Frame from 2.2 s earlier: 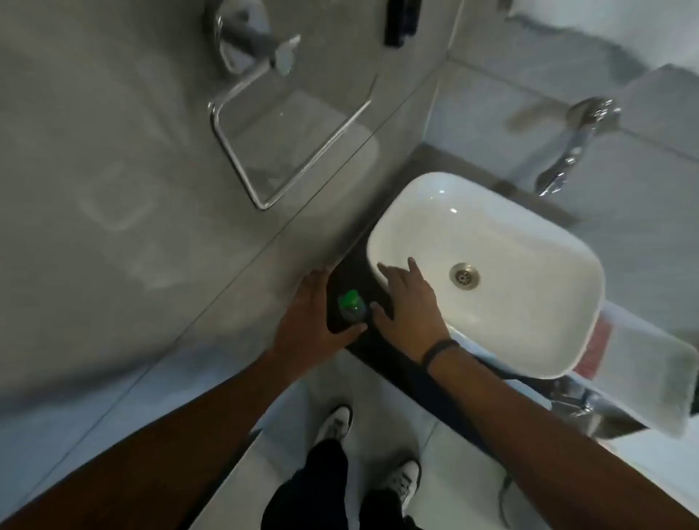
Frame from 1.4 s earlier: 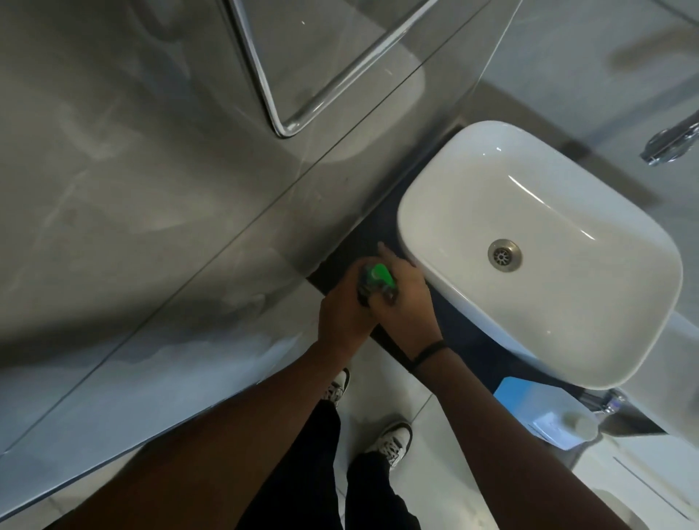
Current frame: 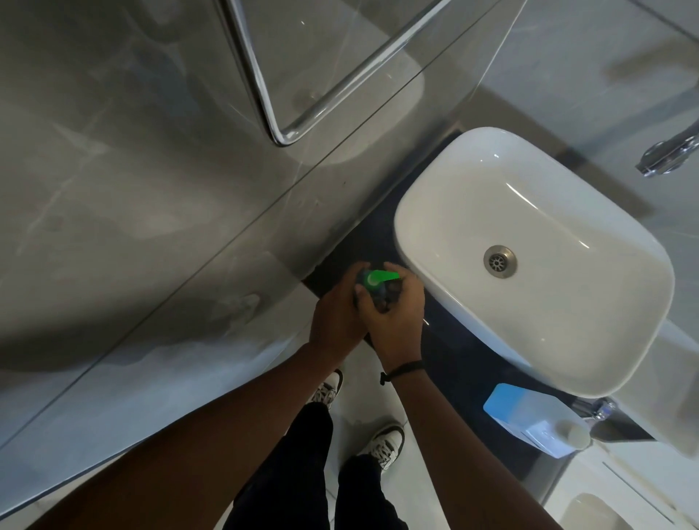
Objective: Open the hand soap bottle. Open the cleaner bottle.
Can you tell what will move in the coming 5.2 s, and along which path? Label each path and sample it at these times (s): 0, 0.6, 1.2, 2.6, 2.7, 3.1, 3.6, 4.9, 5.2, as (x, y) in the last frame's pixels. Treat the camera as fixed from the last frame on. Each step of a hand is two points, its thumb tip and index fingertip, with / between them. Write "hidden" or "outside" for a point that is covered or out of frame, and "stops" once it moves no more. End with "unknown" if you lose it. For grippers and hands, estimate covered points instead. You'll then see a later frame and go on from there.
green pump head with tube: (379, 278) (372, 276) (456, 288) (459, 355) stops
white cleaner bottle with blue liquid: (533, 417) (533, 417) (533, 417) (557, 427) (557, 430) (552, 430) (555, 434) (541, 424) (539, 423)
small white screw cap: (577, 437) (577, 437) (577, 437) (577, 437) (578, 435) (571, 437) (582, 440) (611, 443) (561, 418)
left hand: (379, 293)/(362, 265) (379, 295)/(364, 266) (385, 313)/(367, 266) (573, 463)/(541, 380) (578, 462)/(556, 387) (579, 467)/(563, 397) (595, 464)/(559, 394) (573, 471)/(561, 399) (576, 472)/(561, 399)
right hand: (358, 291)/(378, 268) (362, 288)/(381, 270) (443, 300)/(458, 275) (562, 427)/(587, 413) (555, 428)/(574, 417) (562, 445)/(562, 418) (575, 462)/(574, 419) (598, 439)/(622, 449) (547, 424)/(564, 431)

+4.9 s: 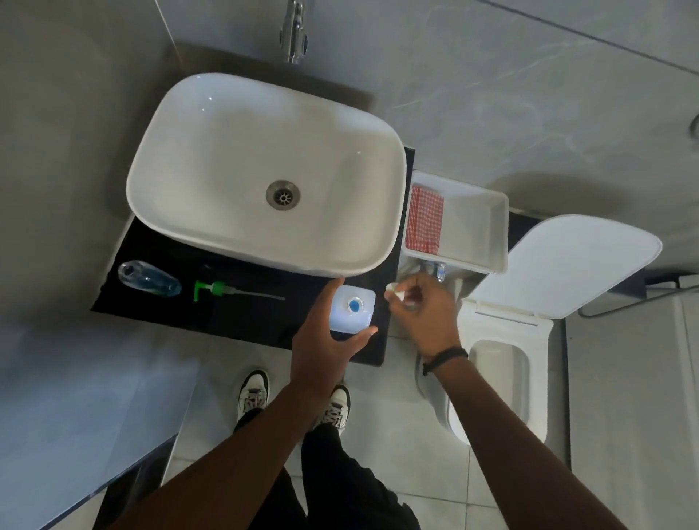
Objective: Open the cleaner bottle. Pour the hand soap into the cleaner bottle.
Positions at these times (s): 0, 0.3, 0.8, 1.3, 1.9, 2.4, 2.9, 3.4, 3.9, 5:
small clear hand soap bottle: (150, 279) (150, 279) (150, 279) (151, 278) (170, 288) (181, 282) (181, 284) (184, 279) (180, 279) (185, 282)
white cleaner bottle with blue liquid: (352, 309) (350, 309) (353, 310) (344, 309) (269, 280) (255, 244) (247, 240) (245, 234) stops
small white screw cap: (394, 292) (379, 296) hidden hidden hidden (330, 307) stops
left hand: (376, 330)/(339, 280) (375, 330)/(338, 280) (252, 335)/(200, 300) (186, 277)/(134, 256) (203, 299)/(164, 260) (206, 297)/(168, 252) (206, 295)/(168, 252) (207, 293)/(168, 246) (203, 294)/(162, 247) (204, 297)/(161, 246)
right hand: (387, 295)/(399, 292) (374, 307)/(381, 304) (363, 347)/(387, 304) (312, 320)/(352, 293) (250, 325)/(260, 243) (257, 289)/(245, 208) (258, 282)/(241, 206) (264, 272)/(239, 194) (263, 272)/(235, 190) (272, 271)/(245, 189)

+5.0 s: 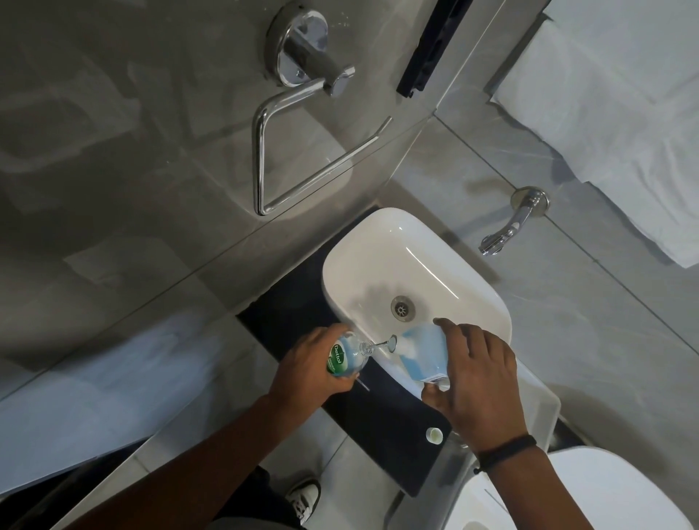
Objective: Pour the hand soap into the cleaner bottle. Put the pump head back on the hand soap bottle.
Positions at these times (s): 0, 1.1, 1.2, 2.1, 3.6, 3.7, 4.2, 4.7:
small clear hand soap bottle: (347, 355) (352, 354) (352, 354) (353, 355) (357, 356) (351, 353) (290, 331) (289, 333)
white cleaner bottle with blue liquid: (422, 353) (432, 351) (432, 351) (435, 354) (423, 361) (427, 367) (410, 413) (409, 416)
left hand: (356, 374)/(346, 322) (360, 374)/(351, 321) (361, 374)/(351, 320) (364, 376)/(353, 323) (373, 379)/(359, 327) (368, 379)/(354, 331) (313, 351)/(295, 320) (314, 353)/(292, 314)
right hand: (427, 392)/(443, 332) (432, 395)/(452, 331) (434, 396)/(452, 331) (434, 395)/(454, 333) (403, 394)/(433, 340) (398, 387)/(437, 341) (380, 411)/(422, 403) (385, 421)/(442, 416)

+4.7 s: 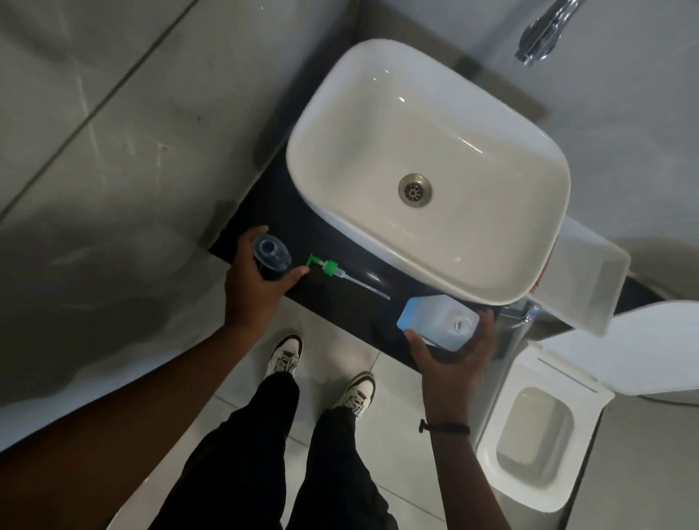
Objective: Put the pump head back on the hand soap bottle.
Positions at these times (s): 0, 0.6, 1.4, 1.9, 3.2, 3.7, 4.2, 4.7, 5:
green pump head with tube: (329, 268) (322, 266) (282, 205) (267, 239) (273, 241) (271, 248) (271, 237) (283, 244) (271, 249)
left hand: (309, 273)/(268, 231) (297, 273)/(260, 231) (295, 271)/(259, 231) (293, 269)/(261, 230) (293, 270)/(260, 233) (288, 263)/(258, 230) (281, 256)/(257, 232) stops
right hand: (410, 333)/(482, 313) (328, 271)/(331, 260) (269, 225)/(283, 207) (268, 249)/(269, 232) (260, 260)/(273, 250) (246, 256)/(278, 246) (255, 258)/(271, 242) (268, 257)/(273, 244) (256, 263)/(267, 239)

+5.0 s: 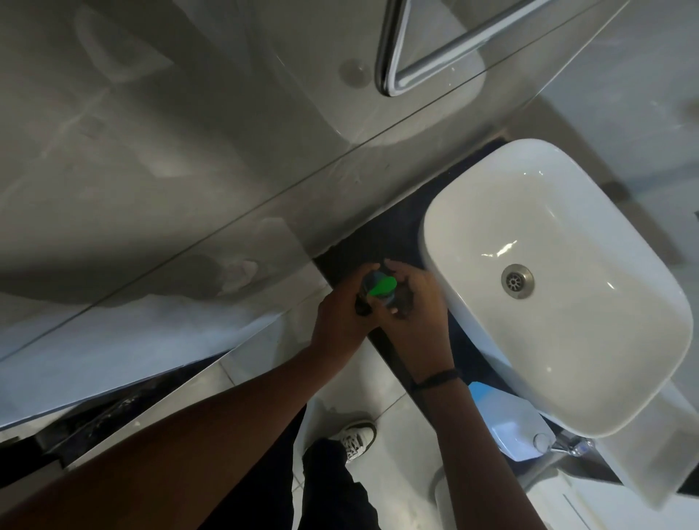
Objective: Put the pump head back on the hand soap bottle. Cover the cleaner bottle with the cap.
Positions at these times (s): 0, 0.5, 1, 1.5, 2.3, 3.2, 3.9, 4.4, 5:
white cleaner bottle with blue liquid: (511, 422) (511, 422) (511, 422) (511, 422) (511, 422) (534, 439) (518, 427) (514, 423) (518, 428)
small white screw cap: hidden hidden hidden hidden (578, 468) (563, 474) (536, 437) (533, 433) (538, 437)
left hand: (392, 299)/(372, 266) (397, 307)/(375, 267) (396, 308)/(374, 265) (390, 298)/(374, 262) (447, 436)/(425, 358) (533, 470)/(537, 401) (522, 467)/(521, 393) (519, 466)/(518, 394) (516, 465)/(523, 397)
right hand: (371, 297)/(384, 278) (383, 291)/(386, 284) (398, 286)/(399, 260) (377, 279)/(380, 308) (627, 468)/(611, 487) (556, 469)/(567, 454) (521, 434)/(546, 429) (531, 431)/(546, 415) (522, 446)/(545, 421)

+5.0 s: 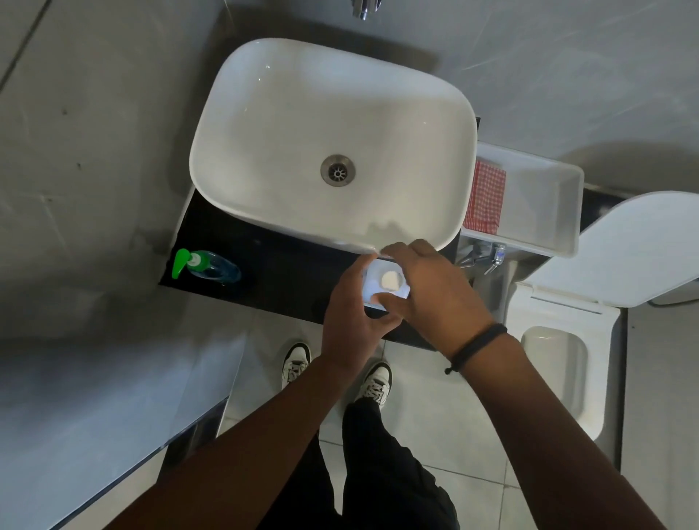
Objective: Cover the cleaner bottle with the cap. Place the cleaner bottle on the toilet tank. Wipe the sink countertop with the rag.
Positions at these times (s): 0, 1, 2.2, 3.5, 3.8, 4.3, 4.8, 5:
white cleaner bottle with blue liquid: (381, 284) (383, 285) (427, 292) (570, 180) stops
small white screw cap: (390, 280) (393, 284) (450, 290) (599, 164) (601, 158) stops
red checkered rag: (486, 197) (486, 197) (486, 197) (486, 197) (486, 197) (480, 190) (496, 181) (514, 188)
left hand: (406, 312)/(372, 259) (409, 311)/(371, 261) (387, 333)/(373, 287) (486, 259)/(475, 214) (486, 258)/(478, 211) (488, 257)/(480, 211) (494, 255)/(484, 212) (492, 257)/(482, 222)
right hand: (375, 297)/(386, 264) (380, 292)/(396, 269) (407, 299)/(444, 295) (557, 178)/(584, 186) (553, 179)/(598, 188) (463, 194)/(484, 171) (479, 212)/(507, 167) (514, 213)/(528, 173)

